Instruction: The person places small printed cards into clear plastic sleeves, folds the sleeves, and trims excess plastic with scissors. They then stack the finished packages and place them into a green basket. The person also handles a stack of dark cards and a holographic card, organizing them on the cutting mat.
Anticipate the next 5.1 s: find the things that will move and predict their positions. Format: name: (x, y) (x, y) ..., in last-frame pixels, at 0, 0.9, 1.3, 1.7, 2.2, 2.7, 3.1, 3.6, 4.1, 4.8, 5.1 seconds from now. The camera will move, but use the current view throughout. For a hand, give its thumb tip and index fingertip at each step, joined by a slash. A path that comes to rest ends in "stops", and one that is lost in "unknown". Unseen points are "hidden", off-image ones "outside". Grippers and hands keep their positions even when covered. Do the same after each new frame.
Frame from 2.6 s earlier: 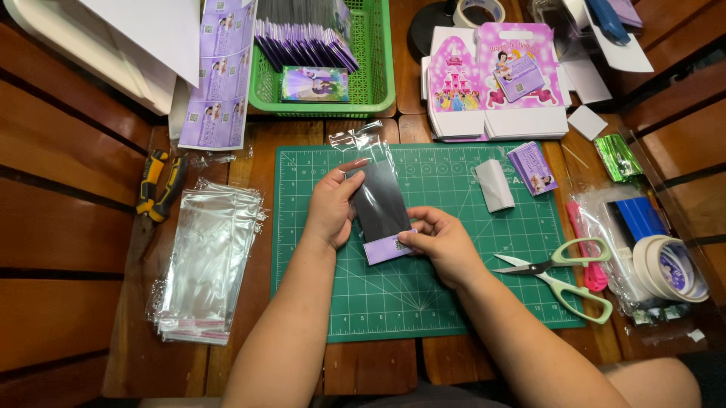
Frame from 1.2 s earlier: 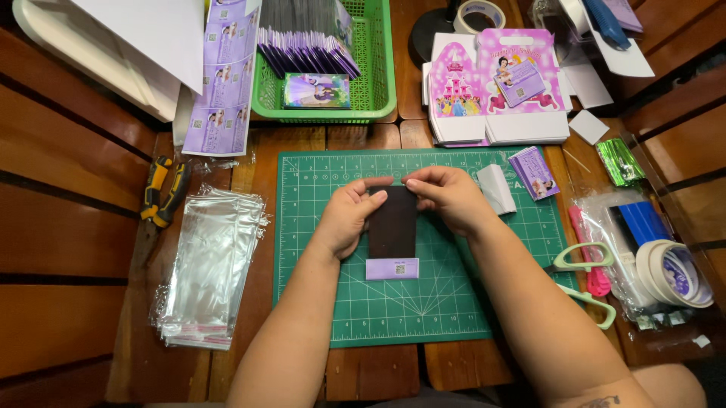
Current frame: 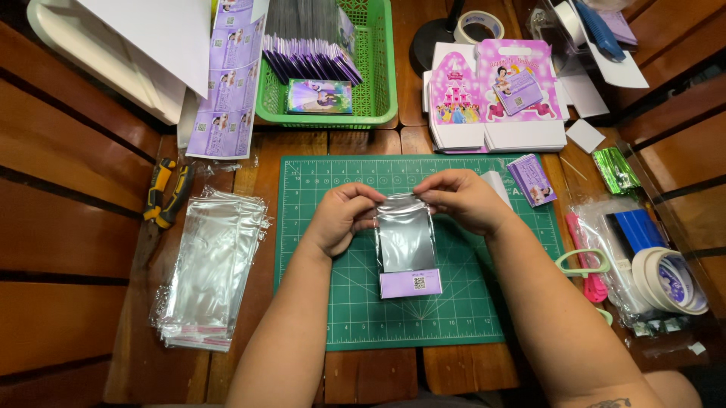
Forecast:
dark card in clear sleeve with purple header: (407, 246) (407, 248) (407, 248) (402, 240) (401, 232) (408, 228) (407, 231) (405, 218) (406, 222) (393, 221) (388, 224)
left hand: (375, 204)/(381, 196) (389, 213)/(380, 207) (391, 216)/(387, 204) (384, 209)/(395, 198) (396, 215)/(395, 193) (398, 219)/(396, 185) (396, 220)/(395, 182) (386, 198)/(384, 197) (383, 197)/(387, 200) (387, 205)/(385, 199) (393, 205)/(395, 195)
right hand: (421, 198)/(416, 188) (426, 203)/(418, 198) (421, 212)/(420, 201) (419, 214)/(419, 202) (417, 215)/(414, 191) (410, 197)/(426, 179) (407, 223)/(416, 160) (426, 201)/(431, 192) (435, 208)/(438, 202) (584, 315)/(551, 255) (585, 314)/(556, 269)

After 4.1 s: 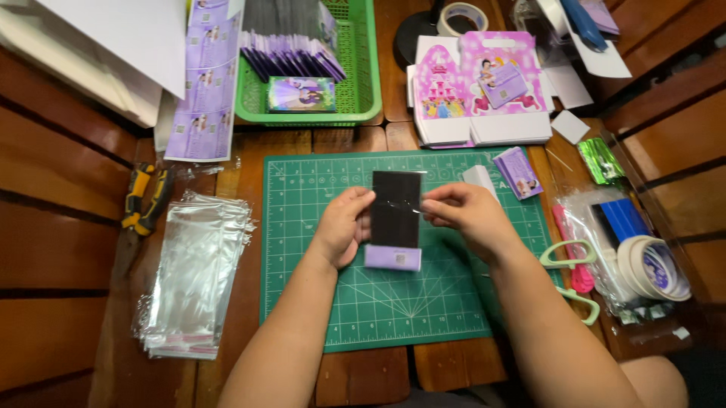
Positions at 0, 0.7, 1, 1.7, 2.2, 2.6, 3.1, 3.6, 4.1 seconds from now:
dark card in clear sleeve with purple header: (395, 220) (382, 219) (376, 222) (376, 231) (375, 231) (375, 232) (381, 233) stops
scissors with pale green handles: (551, 273) (541, 280) (547, 284) (470, 193) (469, 190) (471, 187) (463, 191) stops
left hand: (371, 195)/(375, 198) (374, 203)/(373, 198) (380, 204)/(382, 193) (386, 212)/(387, 200) (386, 212)/(386, 200) (386, 212)/(386, 201) (397, 216)/(391, 205) stops
right hand: (423, 205)/(426, 198) (573, 306)/(540, 248) (574, 305)/(545, 262) (479, 217)/(475, 174) (482, 213)/(473, 170) (492, 210)/(478, 167) (483, 210)/(471, 172) (473, 207)/(464, 177) (475, 213)/(466, 174)

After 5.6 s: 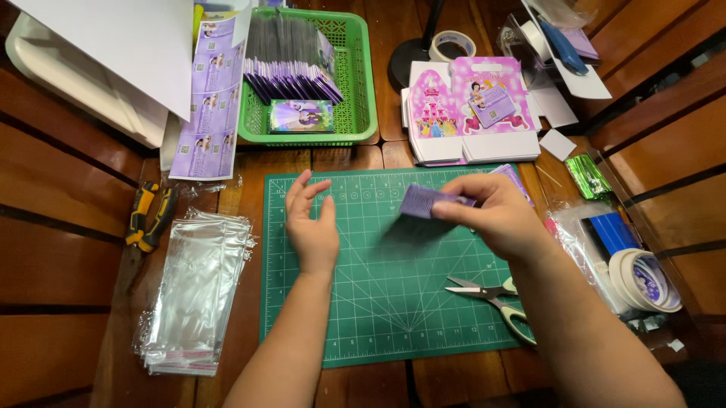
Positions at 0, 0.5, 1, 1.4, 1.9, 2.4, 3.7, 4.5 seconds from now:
dark card in clear sleeve with purple header: (420, 221) (392, 224) (382, 215) (380, 213) (383, 218) stops
left hand: (328, 201)/(329, 186) (396, 235)/(389, 212) (382, 235)/(363, 189) (397, 212)/(409, 201) (401, 218)/(409, 195) (410, 242)/(408, 195) (416, 257)/(401, 188) (416, 257)/(411, 199)
right hand: (430, 211)/(433, 205) (403, 211)/(400, 200) (389, 186)/(391, 164) (402, 185)/(407, 162) (421, 204)/(411, 195) (417, 203)/(409, 198) (395, 227)/(405, 202) (391, 247)/(410, 214)

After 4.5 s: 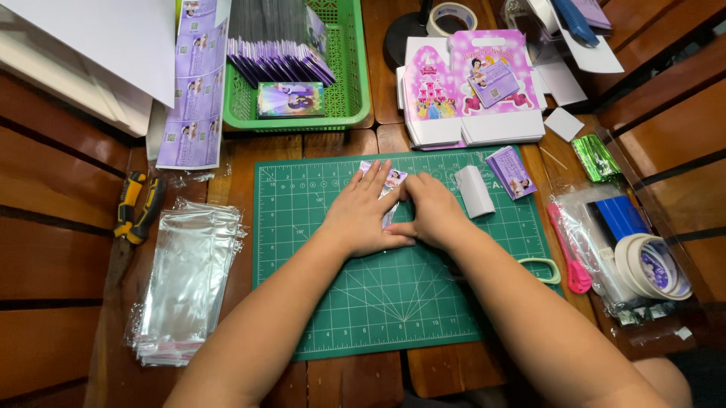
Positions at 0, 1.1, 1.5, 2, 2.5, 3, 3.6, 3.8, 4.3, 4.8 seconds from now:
dark card in clear sleeve with purple header: (380, 204) (373, 202) (370, 205) (372, 205) (375, 200) (369, 217) (365, 221) (368, 221) (379, 209) (347, 50)
left hand: (412, 244)/(407, 183) (392, 241)/(406, 209) (401, 299)/(400, 246) (404, 312)/(400, 249) (348, 247)/(308, 206) (352, 247)/(348, 233) (349, 252)/(344, 245) (344, 246)/(340, 244) (325, 228)/(308, 203) (331, 231)/(321, 207)
right hand: (388, 234)/(406, 198) (398, 187)/(403, 181) (398, 188)/(401, 175) (383, 194)/(394, 173) (374, 189)/(371, 177) (372, 224)/(356, 191) (363, 224)/(356, 190) (388, 182)/(379, 166) (369, 192)/(375, 171) (339, 21)/outside

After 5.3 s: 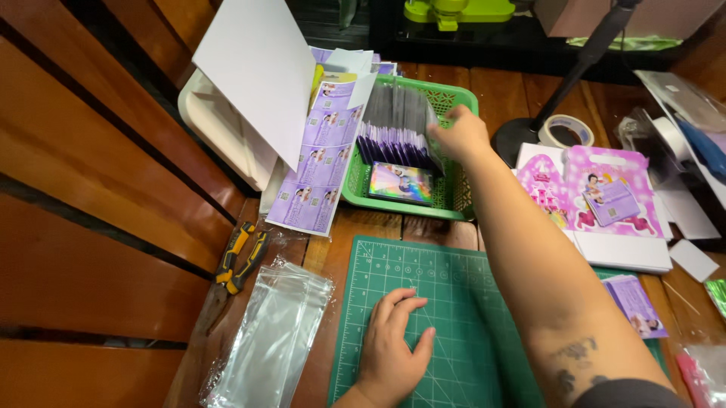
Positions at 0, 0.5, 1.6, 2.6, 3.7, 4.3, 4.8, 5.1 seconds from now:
stack of dark cards with holographic face: (400, 184) (399, 182) (397, 172) (469, 340) (478, 352) (474, 342) (468, 339) (466, 339)
left hand: (430, 330)/(424, 301) (429, 331)/(425, 305) (429, 327)/(425, 304) (478, 318)/(447, 281) (499, 315)/(496, 296) (477, 297)/(477, 293) (480, 315)/(471, 291) (475, 314)/(470, 291)
right hand: (429, 126)/(447, 119) (402, 175)/(426, 185) (398, 166)/(423, 155) (454, 363)/(495, 352) (457, 399)/(492, 351) (468, 390)/(488, 351) (483, 353)/(480, 337) (482, 353)/(479, 338)

